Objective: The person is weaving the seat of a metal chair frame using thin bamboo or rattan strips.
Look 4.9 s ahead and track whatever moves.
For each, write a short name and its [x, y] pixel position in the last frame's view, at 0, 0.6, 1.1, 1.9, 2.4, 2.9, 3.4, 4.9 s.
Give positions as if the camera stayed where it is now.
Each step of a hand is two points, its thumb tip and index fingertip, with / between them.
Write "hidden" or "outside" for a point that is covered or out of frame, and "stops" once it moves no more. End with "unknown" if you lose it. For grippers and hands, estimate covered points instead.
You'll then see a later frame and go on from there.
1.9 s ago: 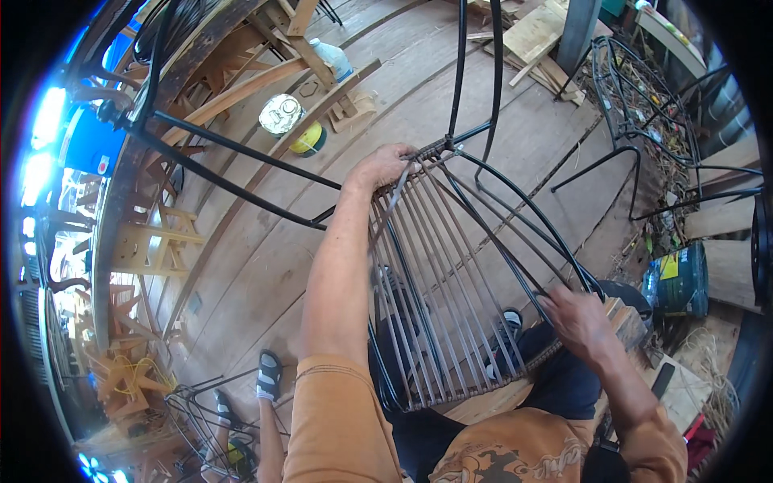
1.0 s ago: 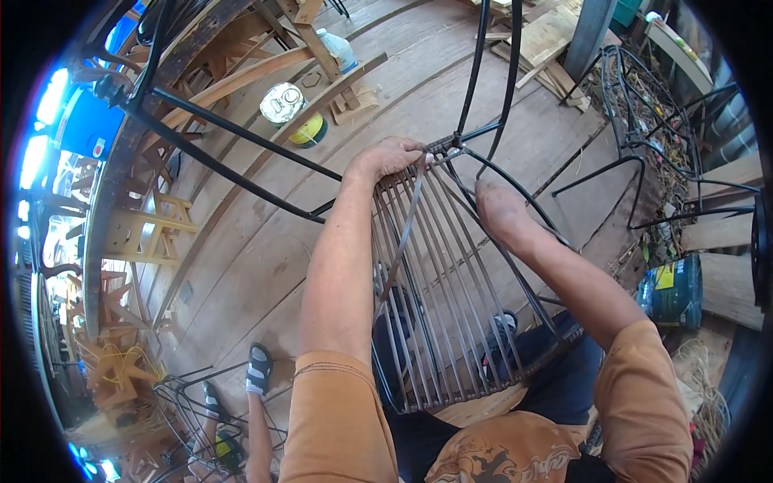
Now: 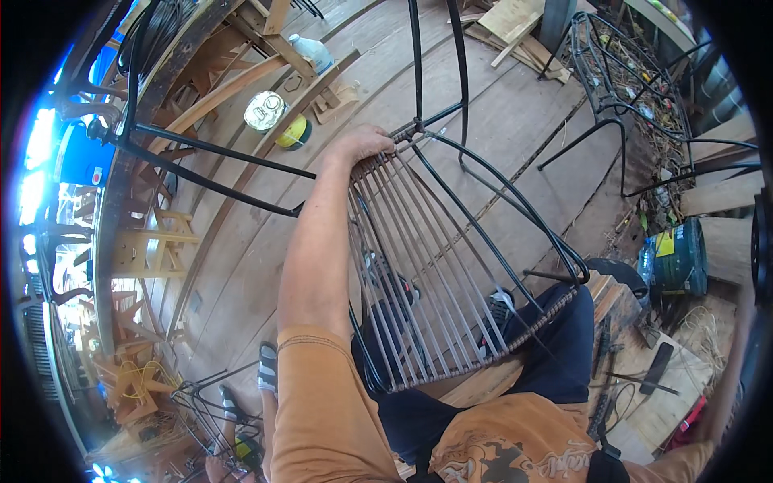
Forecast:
long thin brown rattan strip: [628, 379] [420, 176] [404, 136] [516, 184] [483, 157] [476, 163] [482, 160] [457, 213]
left hand: [391, 148]/[385, 149] [396, 150]/[388, 153] [403, 148]/[398, 149] [390, 143]/[380, 138] [393, 140]/[386, 132] [398, 147]/[390, 158] [402, 156]/[389, 161] [405, 130]/[396, 145]
right hand: [743, 272]/[745, 269] [428, 182]/[429, 188] [410, 122]/[400, 130] [421, 150]/[416, 131] [438, 146]/[433, 148] [389, 167]/[387, 154] [397, 157]/[391, 155] [471, 247]/[477, 252]

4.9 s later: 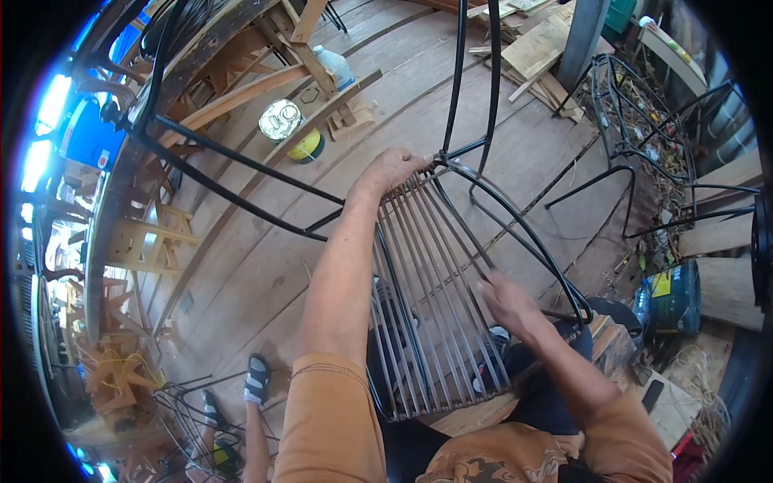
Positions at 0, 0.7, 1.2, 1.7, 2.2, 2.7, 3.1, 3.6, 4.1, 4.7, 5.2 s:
black metal chair frame with partly woven seat: [429, 260] [438, 255] [428, 262] [427, 261] [426, 269] [411, 272] [416, 274] [420, 272] [426, 272] [417, 272] [418, 275]
long thin brown rattan strip: [471, 248] [566, 324] [546, 252] [558, 343] [433, 203] [414, 180] [423, 164] [417, 159] [417, 153] [420, 160] [503, 181]
left hand: [429, 157]/[416, 171] [431, 154]/[418, 160] [431, 152]/[422, 159] [429, 149]/[418, 157] [427, 151]/[422, 171] [409, 158]/[409, 172] [419, 176]/[417, 171] [423, 169]/[415, 166] [424, 166]/[409, 163] [417, 166]/[400, 167] [418, 169]/[407, 163]
right hand: [482, 283]/[487, 288] [637, 436]/[638, 445] [478, 236]/[479, 224] [728, 314]/[733, 315] [442, 203]/[442, 199] [418, 173]/[415, 182] [427, 164]/[423, 168] [433, 160]/[432, 159] [431, 161]/[436, 165] [436, 174]/[428, 164] [413, 177]/[404, 172]

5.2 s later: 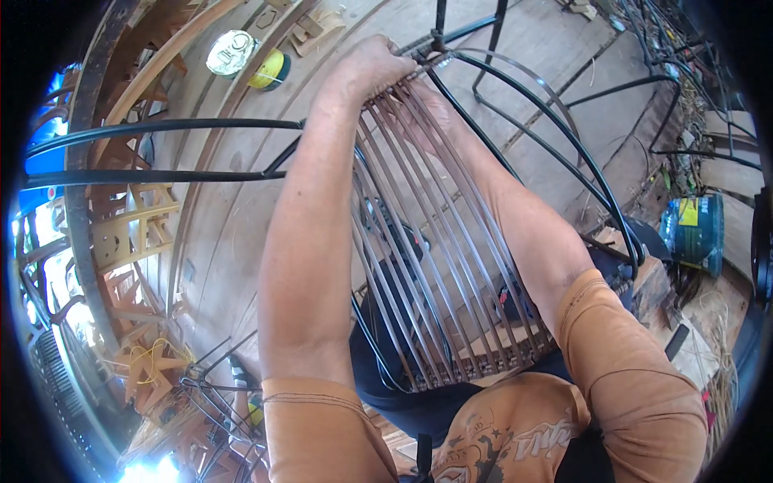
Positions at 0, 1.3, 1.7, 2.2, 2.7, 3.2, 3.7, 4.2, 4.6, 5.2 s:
black metal chair frame with partly woven seat: [429, 199] [412, 173] [414, 164] [413, 162] [413, 165] [420, 169] [416, 176] [411, 181] [409, 179] [412, 169]
long thin brown rattan strip: [531, 75] [506, 120] [506, 114] [508, 116] [506, 110] [515, 110] [512, 121] [506, 133] [504, 88] [501, 111]
left hand: [411, 64]/[395, 59] [405, 75]/[410, 81] [416, 61]/[420, 68] [412, 53]/[418, 62] [411, 54]/[416, 61] [405, 55]/[412, 65] [370, 89]/[358, 94] [369, 90]/[362, 96] [372, 54]/[364, 74] [409, 65]/[410, 76]

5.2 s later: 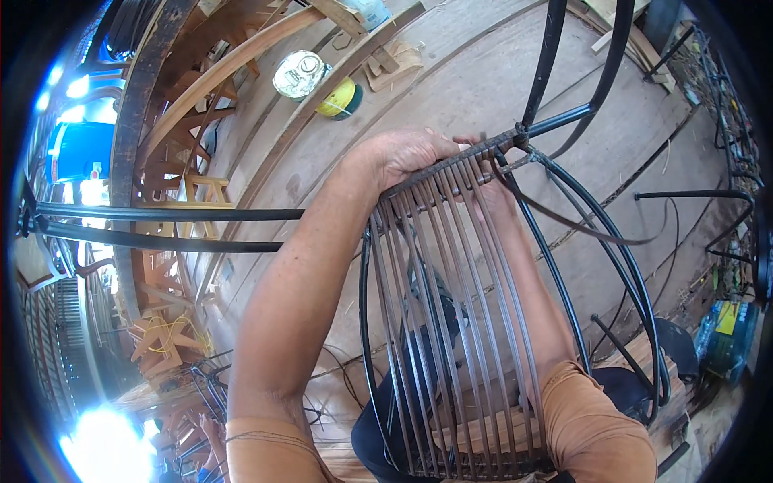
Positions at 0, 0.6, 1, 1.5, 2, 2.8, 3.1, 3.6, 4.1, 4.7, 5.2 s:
black metal chair frame with partly woven seat: [457, 278] [460, 280] [458, 273] [466, 280] [479, 334] stops
long thin brown rattan strip: [568, 223] [567, 228] [569, 231] [576, 227] [435, 91] [432, 106] [441, 99] [428, 62] [513, 154] [603, 375] outside
left hand: [475, 154]/[475, 167] [471, 128]/[478, 137] [478, 145]/[476, 155] [474, 131]/[465, 141] outside/[421, 8] outside/[385, 16] [376, 17]/[409, 67] [475, 151]/[475, 137] [475, 109]/[501, 118] [575, 382]/[568, 383] outside
right hand: [469, 147]/[460, 142] [460, 147]/[451, 150] [456, 176]/[449, 174] [491, 177]/[471, 172] [565, 230]/[557, 207] [482, 161]/[481, 154] [447, 129]/[463, 125] [436, 94]/[456, 112] [433, 69]/[447, 52] [642, 410]/[622, 393] outside/[516, 477]

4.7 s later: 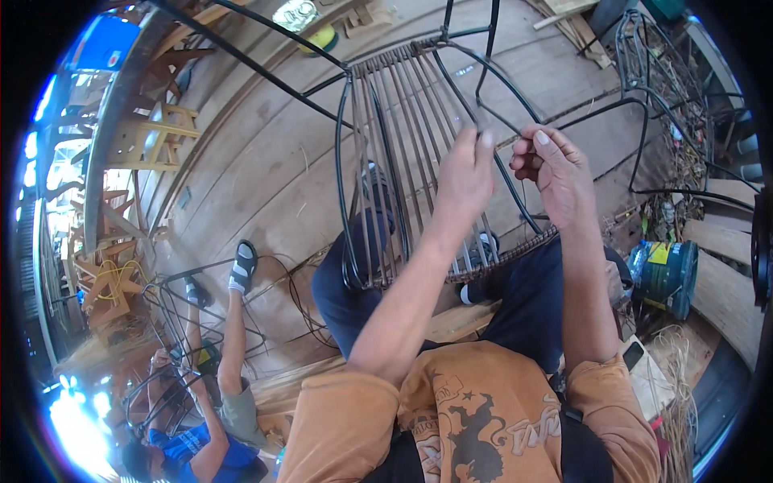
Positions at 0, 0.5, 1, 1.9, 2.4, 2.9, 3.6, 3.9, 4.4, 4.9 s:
black metal chair frame with partly woven seat: [417, 139] [417, 139] [417, 139] [417, 139] [417, 139] [416, 138] [398, 132] [404, 126] [404, 126] [422, 129]
long thin brown rattan strip: [501, 121] [491, 282] [430, 369] [496, 272] [480, 323] [490, 402] [485, 390] [508, 356] [502, 338] [478, 166]
left hand: [486, 135]/[485, 151] [497, 344]/[490, 336] [444, 416]/[450, 406] outside [276, 358]/[280, 355] [376, 274]/[337, 271] [360, 268]/[323, 261] [426, 296]/[411, 278] [388, 112]/[388, 112] [433, 11]/[414, 25]
right hand: [539, 136]/[521, 134] [464, 186]/[463, 189] [389, 260]/[372, 262] [460, 136]/[453, 138] [494, 148]/[489, 154] [490, 171]/[489, 177] [464, 184]/[461, 180] [472, 177]/[468, 180] [476, 192]/[462, 184] [492, 207]/[482, 194]

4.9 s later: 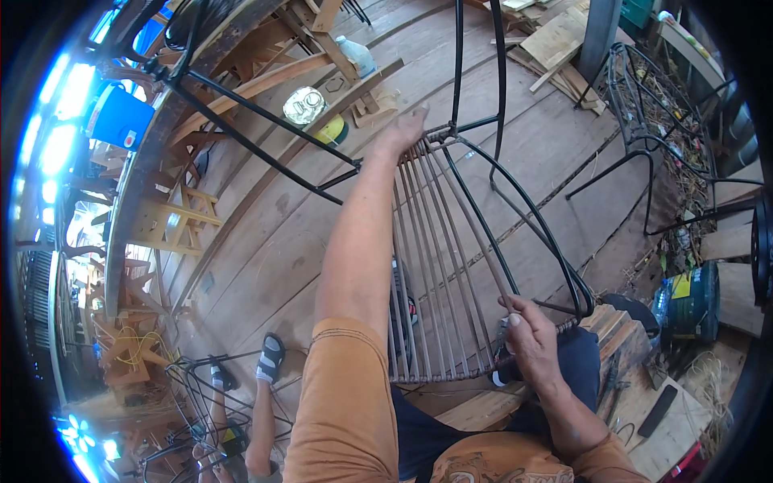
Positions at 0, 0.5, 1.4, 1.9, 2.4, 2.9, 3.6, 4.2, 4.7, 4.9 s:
black metal chair frame with partly woven seat: [435, 229] [428, 237] [427, 246] [431, 267] [431, 267] [431, 267] [426, 248] [392, 202] [398, 193] [398, 198]
long thin brown rattan strip: [495, 275] [490, 253] [503, 337] [514, 354] [502, 370] [553, 419] [538, 396] [516, 347] [525, 352] [524, 355]
left hand: [429, 103]/[412, 119] [416, 109]/[407, 126] [414, 131]/[401, 116] [483, 398]/[488, 391] [485, 394]/[483, 374] [500, 381]/[490, 355] [430, 371]/[435, 359] [409, 326]/[402, 316] [409, 330]/[407, 312] [440, 342]/[440, 329]
right hand: [512, 315]/[501, 301] [505, 269]/[487, 255] [508, 350]/[497, 356] [519, 360]/[510, 360] [508, 362]/[501, 367] [509, 361]/[500, 353] [507, 345]/[506, 358] [500, 275]/[503, 292] [502, 279]/[504, 295] [499, 283]/[501, 300]

